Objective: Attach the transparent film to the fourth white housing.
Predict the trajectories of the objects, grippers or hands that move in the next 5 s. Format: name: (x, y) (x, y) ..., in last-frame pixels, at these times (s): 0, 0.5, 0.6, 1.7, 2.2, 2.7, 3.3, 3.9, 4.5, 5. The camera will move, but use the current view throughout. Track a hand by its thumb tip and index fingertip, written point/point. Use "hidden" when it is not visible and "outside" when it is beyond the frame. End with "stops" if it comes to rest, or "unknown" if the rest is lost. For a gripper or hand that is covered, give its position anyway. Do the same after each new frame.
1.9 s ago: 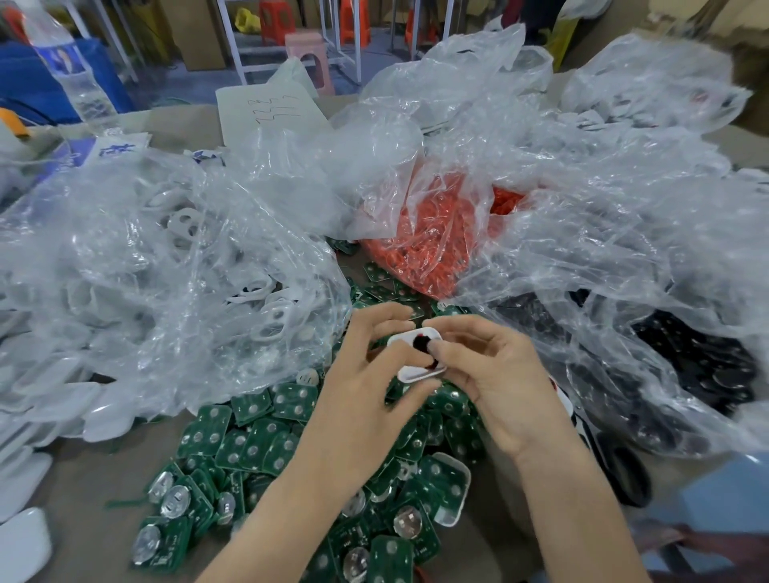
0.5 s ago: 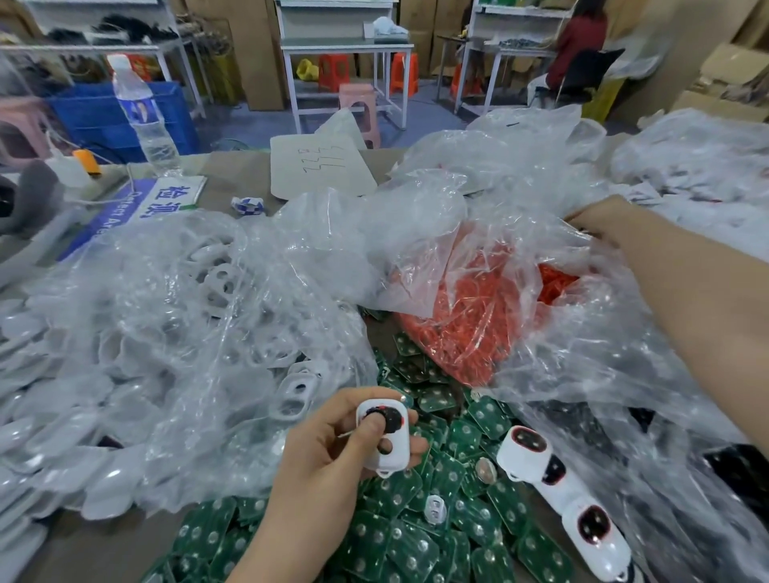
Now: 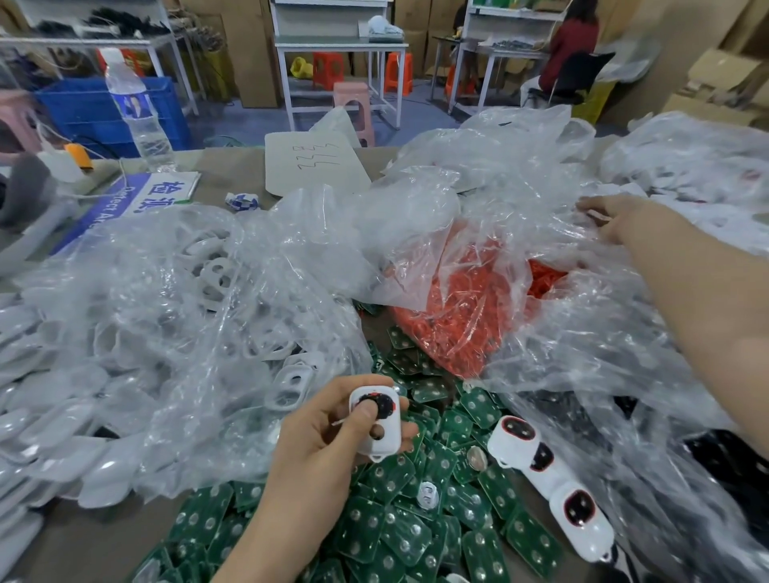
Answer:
white housing shell: (376, 422) (375, 422) (375, 423) (371, 416) (371, 415) (377, 412) (376, 416) (394, 420) (396, 428) (407, 434)
black oval sensor: (377, 405) (377, 405) (377, 406) (368, 400) (362, 401) (367, 400) (368, 402) (381, 417) (385, 425) (394, 427)
small white button: (597, 216) hidden hidden (399, 458) (397, 439) (396, 423) hidden hidden hidden hidden
left hand: (373, 406)/(396, 388) (375, 406)/(397, 384) (375, 406)/(397, 384) (364, 406)/(380, 386) (363, 399)/(367, 386) (369, 405)/(367, 393) (371, 408)/(369, 394) (392, 418)/(408, 408) (397, 423)/(410, 416) (408, 439)/(416, 419)
right hand: (573, 210)/(575, 203) (584, 221)/(586, 219) (592, 215)/(593, 213) (399, 480)/(399, 454) (390, 443)/(392, 438) (393, 421)/(397, 420) (379, 443)/(387, 416) (418, 415)/(412, 405) (406, 422)/(409, 424) (413, 428)/(427, 410)

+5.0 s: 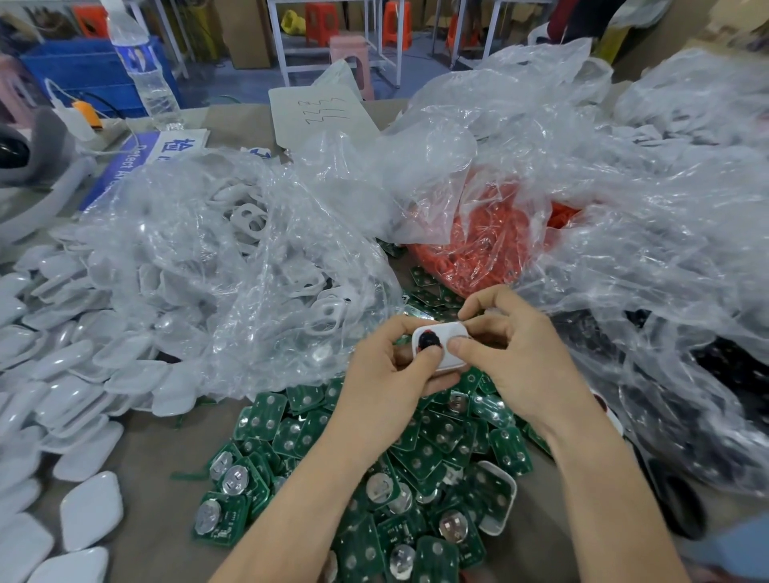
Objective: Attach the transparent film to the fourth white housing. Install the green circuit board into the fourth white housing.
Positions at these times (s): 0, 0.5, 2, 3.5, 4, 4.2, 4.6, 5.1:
white housing shell: (441, 346) (420, 339) (408, 335) (406, 335) (409, 333) (412, 337) (410, 337) (390, 321)
black oval sensor: (429, 341) (411, 348) (398, 343) (398, 341) (403, 341) (404, 343) (400, 345) (379, 325)
transparent film: hidden hidden hidden (405, 335) (407, 333) (411, 337) (411, 337) (390, 320)
left hand: (442, 350)/(448, 333) (420, 339)/(428, 326) (397, 322)/(418, 314) (392, 322)/(423, 317) (408, 340)/(435, 318) (412, 344)/(435, 314) (404, 332)/(421, 318) (387, 332)/(403, 305)
right hand: (445, 342)/(460, 322) (465, 316)/(469, 306) (441, 150)/(435, 133) (414, 320)/(414, 313) (420, 317)/(421, 301) (420, 322)/(419, 300) (430, 312)/(427, 296) (416, 397)/(420, 378)

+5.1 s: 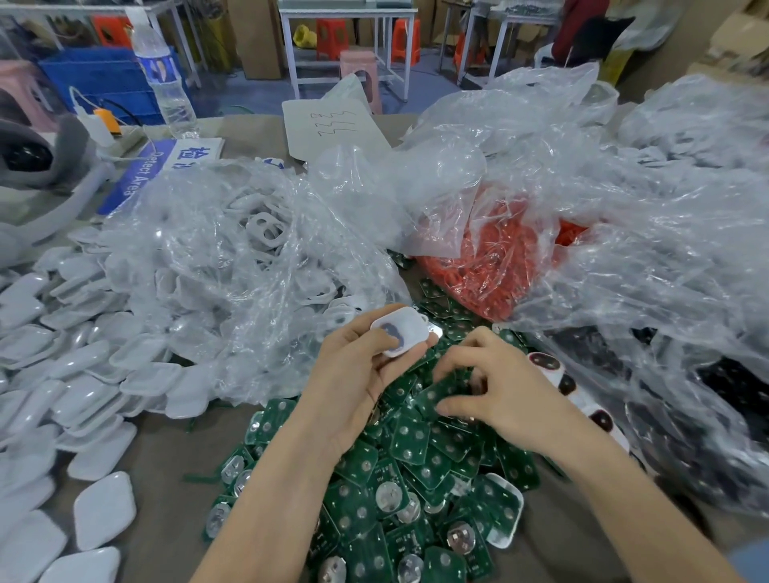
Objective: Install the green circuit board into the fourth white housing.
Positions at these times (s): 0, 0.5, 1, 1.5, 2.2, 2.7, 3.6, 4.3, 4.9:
white housing shell: (401, 331) (408, 340) (409, 346) (417, 346) (406, 336) (413, 339) (431, 359) (441, 369) (439, 342)
black oval sensor: (390, 334) (398, 343) (401, 346) (405, 349) hidden hidden (421, 359) (428, 367) hidden
transparent film: (401, 329) (407, 340) (411, 343) (416, 346) (408, 335) (414, 338) (430, 360) (439, 368) (439, 341)
green circuit board: (442, 392) (450, 323) (420, 343) (466, 323) (574, 497) (562, 492) (451, 340) (475, 344) (488, 319)
left hand: (398, 342)/(415, 315) (397, 352)/(424, 322) (409, 355)/(438, 329) (403, 353)/(429, 325) (406, 339)/(419, 321) (412, 343)/(427, 324) (417, 360)/(442, 335) (461, 405)/(452, 351) (441, 337)/(456, 321)
right hand: (425, 406)/(430, 387) (460, 324)/(455, 312) (426, 353)/(418, 321) (465, 345)/(469, 314) (560, 505)/(562, 483) (570, 475)/(575, 472) (456, 356)/(461, 329) (472, 337)/(458, 332) (506, 320)/(494, 308)

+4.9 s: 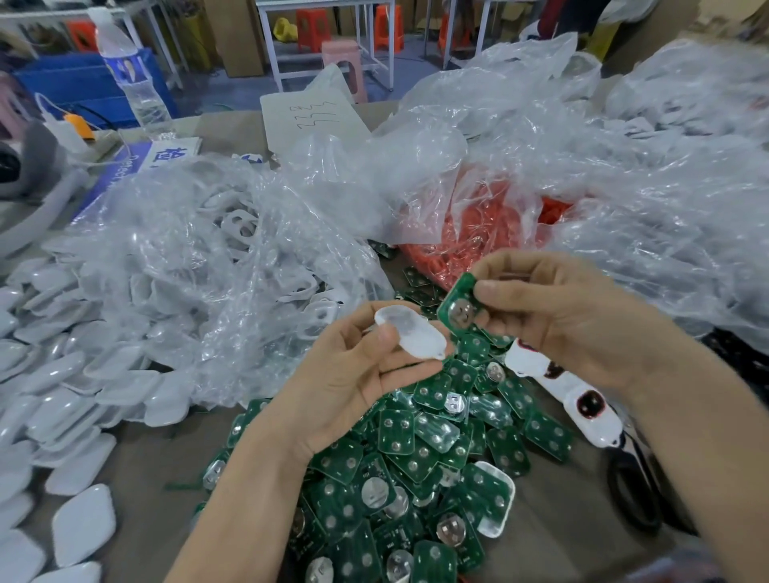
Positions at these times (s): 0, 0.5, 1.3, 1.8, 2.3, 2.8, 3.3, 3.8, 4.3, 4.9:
white housing shell: (411, 333) (418, 342) (418, 342) (419, 348) (418, 352) (408, 341) (410, 343) (409, 346) (415, 347) (394, 329)
green circuit board: (461, 305) (417, 325) (418, 330) (419, 341) (418, 346) (408, 336) (410, 337) (409, 340) (414, 342) (392, 324)
left hand: (408, 328)/(431, 310) (403, 310)/(452, 320) (404, 311)/(451, 316) (409, 323)/(451, 324) (422, 353)/(447, 325) (415, 342)/(420, 325) (414, 345)/(421, 326) (413, 347)/(424, 331) (409, 341)/(424, 334) (394, 331)/(402, 308)
right hand: (480, 305)/(467, 294) (419, 303)/(419, 295) (416, 310)/(421, 302) (416, 323)/(413, 300) (418, 329)/(413, 329) (411, 322)/(410, 315) (413, 334)/(416, 319) (412, 338)/(416, 325) (413, 337)/(419, 327) (418, 269)/(420, 264)

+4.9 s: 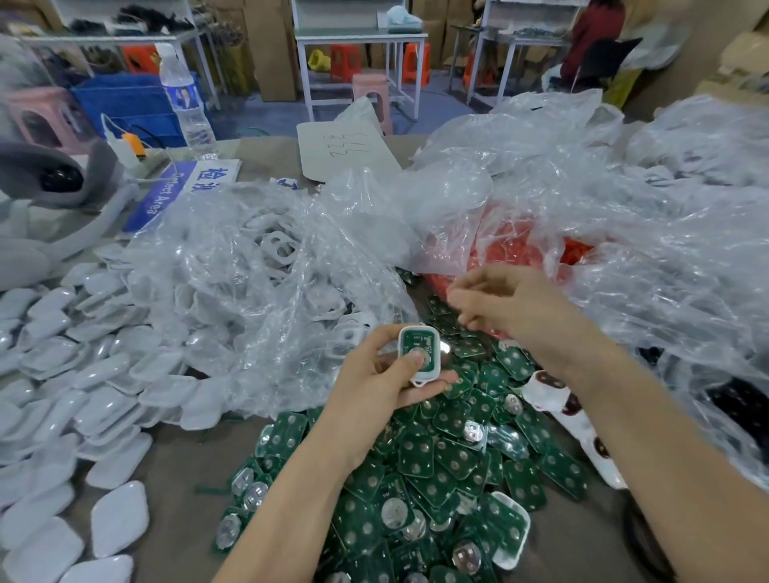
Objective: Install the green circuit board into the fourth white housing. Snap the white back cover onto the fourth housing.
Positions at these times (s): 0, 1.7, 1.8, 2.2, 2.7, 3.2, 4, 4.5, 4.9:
white housing shell: (419, 355) hidden (419, 359) (427, 374) (435, 408) (421, 360) (429, 361) (444, 357) (448, 356)
green circuit board: (418, 350) hidden (416, 347) (427, 369) (424, 362) (421, 355) hidden hidden hidden
white back cover: hidden (237, 320) (363, 303) (457, 350) (442, 390) (465, 335) (432, 353) (446, 351) (451, 352)
right hand: (446, 300)/(448, 295) (249, 299)/(241, 294) (373, 289)/(364, 269) (465, 375)/(437, 334) (445, 414)/(418, 372) (444, 348)/(462, 329) (411, 365)/(429, 332) (429, 371)/(439, 324) (440, 369)/(448, 325)

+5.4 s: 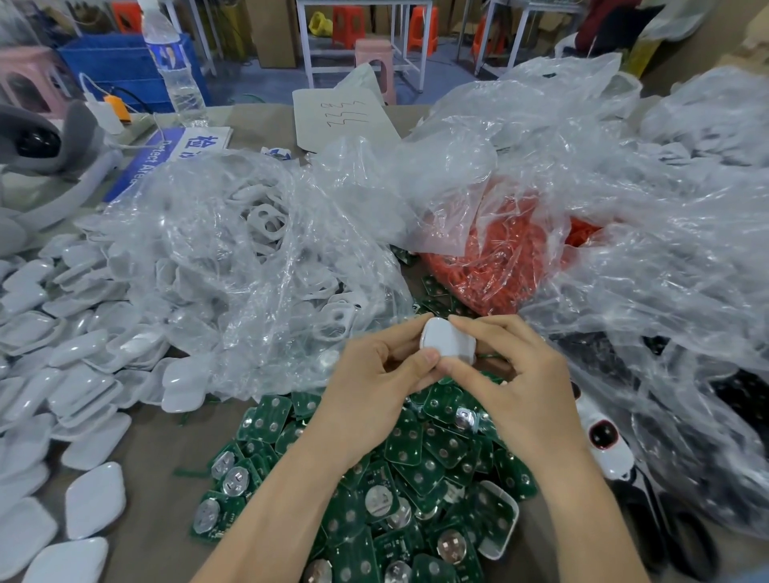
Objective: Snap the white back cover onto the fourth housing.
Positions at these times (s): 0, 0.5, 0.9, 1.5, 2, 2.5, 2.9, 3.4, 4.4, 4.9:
white housing shell: (447, 345) (449, 349) (450, 351) (445, 352) (447, 350) (451, 339) (453, 346) (454, 345) (462, 349) (458, 351)
white back cover: (448, 340) (451, 345) (451, 348) (446, 348) (448, 345) (460, 333) (463, 340) (461, 339) (465, 344) (459, 347)
left hand: (434, 355)/(446, 315) (432, 356)/(449, 321) (435, 348)/(446, 327) (436, 344)/(448, 329) (445, 346)/(444, 309) (457, 358)/(455, 311) (467, 369)/(459, 314) (462, 364)/(460, 314) (461, 368)/(458, 322) (447, 358)/(450, 330)
right hand: (438, 359)/(447, 315) (459, 344)/(458, 327) (452, 349)/(454, 335) (448, 351)/(449, 339) (454, 339)/(456, 321) (460, 365)/(462, 319) (469, 368)/(466, 326) (458, 363)/(458, 323) (469, 365)/(466, 318) (466, 353)/(468, 322)

